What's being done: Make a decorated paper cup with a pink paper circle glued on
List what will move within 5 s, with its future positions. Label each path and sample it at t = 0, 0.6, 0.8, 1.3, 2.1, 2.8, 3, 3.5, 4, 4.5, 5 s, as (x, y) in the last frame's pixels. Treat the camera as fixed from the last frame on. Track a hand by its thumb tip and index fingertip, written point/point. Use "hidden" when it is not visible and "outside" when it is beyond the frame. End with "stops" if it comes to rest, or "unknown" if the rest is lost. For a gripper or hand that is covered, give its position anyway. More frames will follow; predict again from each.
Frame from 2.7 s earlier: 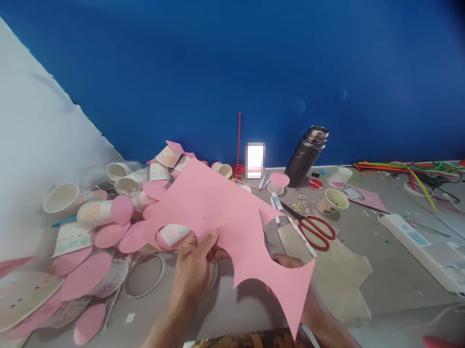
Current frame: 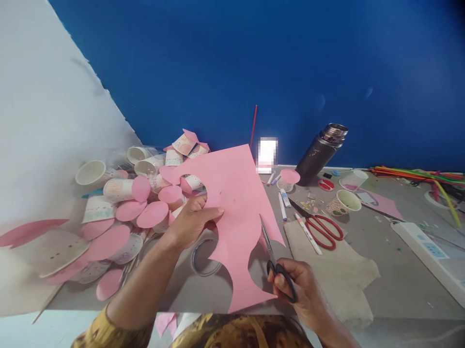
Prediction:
black-handled scissors: (272, 257) (272, 259) (272, 259) (272, 262) (272, 266) (270, 271) (269, 270) (269, 271) (269, 272) (269, 275) (268, 277)
pink paper sheet with cutouts: (234, 198) (237, 199) (239, 199) (241, 201) (245, 204) (245, 208) (246, 209) (247, 210) (248, 212) (252, 215) (255, 217)
left hand: (225, 210)/(223, 213) (226, 212)/(222, 212) (228, 214)/(220, 216) (229, 214)/(224, 214) (231, 218)/(222, 215) (226, 221)/(208, 210) (227, 221)/(208, 208) (228, 222)/(210, 212) (229, 227)/(208, 212) (233, 231)/(211, 213) (231, 233)/(215, 214)
right hand: (272, 276)/(268, 287) (271, 280)/(271, 289) (272, 279)/(270, 288) (273, 281)/(273, 294) (274, 286)/(273, 298) (271, 294)/(273, 304) (271, 292)/(272, 303) (270, 292)/(272, 305) (269, 296)/(271, 306) (269, 299)/(272, 309) (268, 300)/(272, 310)

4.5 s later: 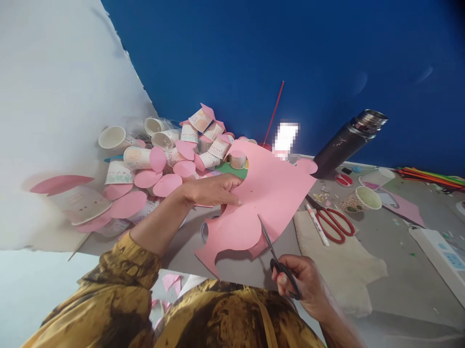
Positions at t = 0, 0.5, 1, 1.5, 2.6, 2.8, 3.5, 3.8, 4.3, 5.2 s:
black-handled scissors: (274, 254) (273, 256) (272, 258) (269, 260) (274, 246) (272, 246) (271, 245) (271, 245) (271, 247) (272, 250)
pink paper sheet with cutouts: (267, 195) (269, 198) (271, 203) (271, 206) (274, 202) (276, 207) (276, 215) (276, 215) (277, 218) (278, 221)
left hand: (245, 208)/(226, 188) (243, 210)/(228, 190) (241, 213)/(230, 193) (243, 220)/(230, 198) (251, 222)/(248, 223) (255, 216)/(256, 219) (254, 217)/(257, 223) (252, 217)/(256, 223) (251, 219)/(254, 223) (250, 221)/(248, 229)
right hand: (274, 275)/(273, 284) (272, 276)/(273, 285) (272, 281)/(273, 290) (270, 285)/(270, 292) (267, 263)/(265, 271) (265, 266)/(263, 271) (266, 262)/(261, 270) (266, 262)/(262, 272) (266, 265)/(264, 276) (267, 269)/(266, 279)

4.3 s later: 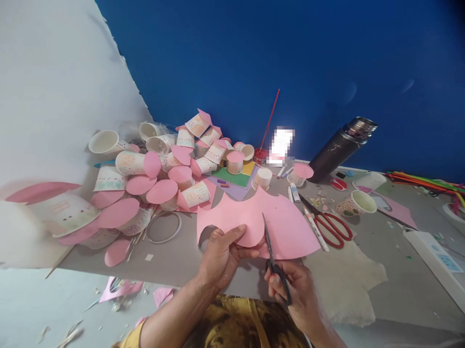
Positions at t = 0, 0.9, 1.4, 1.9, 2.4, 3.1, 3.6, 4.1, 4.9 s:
pink paper sheet with cutouts: (277, 224) (278, 228) (278, 229) (278, 234) (282, 237) (290, 241) (294, 240) (297, 243) (291, 239)
left hand: (251, 226)/(253, 230) (250, 228)/(248, 237) (250, 229)/(238, 244) (254, 229)/(245, 247) (257, 231)/(249, 239) (257, 234)/(250, 243) (260, 233)/(254, 240) (260, 233)/(256, 244) (255, 235)/(257, 242)
right hand: (267, 275)/(265, 287) (268, 279)/(267, 291) (273, 278)/(266, 290) (283, 276)/(267, 290) (277, 281)/(266, 291) (277, 276)/(265, 289) (276, 274)/(268, 288) (275, 274)/(269, 288) (275, 276)/(276, 298)

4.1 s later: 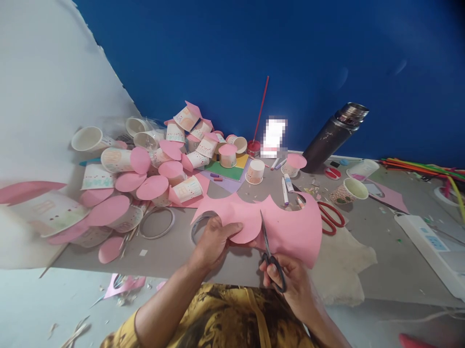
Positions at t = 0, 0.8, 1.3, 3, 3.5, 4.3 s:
black-handled scissors: (267, 248) (267, 248) (267, 251) (266, 254) (261, 239) (283, 212)
pink paper sheet with cutouts: (286, 231) (281, 228) (285, 233) (247, 254) stops
pink paper circle: hidden hidden hidden (237, 227) (232, 217) (247, 219)
left hand: (250, 224)/(246, 235) (246, 226)/(248, 232) (243, 229)/(248, 239) (237, 234)/(240, 228) (237, 222)/(243, 218) (243, 222)/(246, 216)
right hand: (265, 262)/(261, 276) (266, 264)/(268, 285) (265, 266)/(265, 282) (264, 272)/(265, 285) (259, 255)/(262, 268) (258, 221)/(264, 218)

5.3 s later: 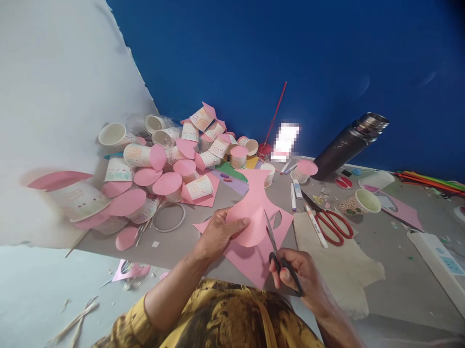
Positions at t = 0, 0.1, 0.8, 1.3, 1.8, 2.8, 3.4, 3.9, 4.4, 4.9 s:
black-handled scissors: (275, 250) (275, 250) (276, 250) (276, 252) (275, 252) (273, 255) (273, 258) (273, 260) (273, 261) (271, 264)
pink paper circle: (248, 222) (248, 223) (249, 223) (248, 225) (247, 226) (244, 229) (241, 236) (238, 239) (237, 243) (234, 249)
left hand: (250, 223)/(250, 222) (250, 222)/(250, 222) (253, 220)/(253, 223) (253, 223)/(251, 226) (250, 223)/(251, 223) (250, 228)/(252, 226) (248, 235)/(246, 236) (246, 236)/(245, 236) (246, 241)/(247, 238) (242, 247)/(243, 245)
right hand: (278, 269)/(272, 274) (278, 269)/(272, 274) (275, 273)/(273, 275) (274, 274)/(274, 280) (273, 273)/(273, 280) (270, 277)/(272, 284) (270, 280)/(274, 287) (270, 282)/(274, 290) (270, 283)/(275, 292) (267, 288)/(273, 294)

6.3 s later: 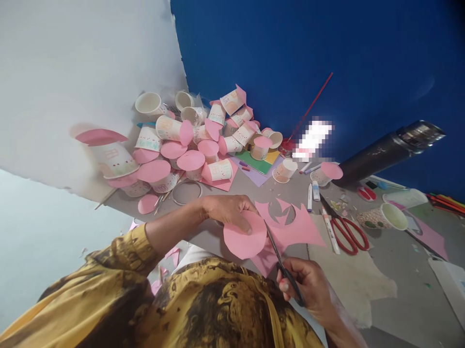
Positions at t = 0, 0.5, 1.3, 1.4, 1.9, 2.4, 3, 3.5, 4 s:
black-handled scissors: (279, 258) (278, 258) (296, 223) (290, 224) (288, 225) (287, 224) (289, 227) stops
pink paper circle: (245, 234) (244, 236) (265, 196) (267, 196) (267, 197) (267, 197) (268, 199) stops
left hand: (256, 241)/(260, 236) (254, 243)/(258, 241) (272, 193)/(264, 193) (275, 193)/(266, 192) (275, 192)/(270, 183) (275, 193)/(269, 182) (276, 196)/(273, 187) (277, 199)/(272, 190) (276, 200)/(270, 195)
right hand: (273, 280)/(278, 288) (272, 279)/(281, 289) (290, 237)/(279, 234) (289, 238)/(276, 238) (288, 239)/(276, 244) (284, 237)/(277, 246) (288, 242)/(278, 249) (290, 245)/(280, 251) (282, 244)/(281, 252)

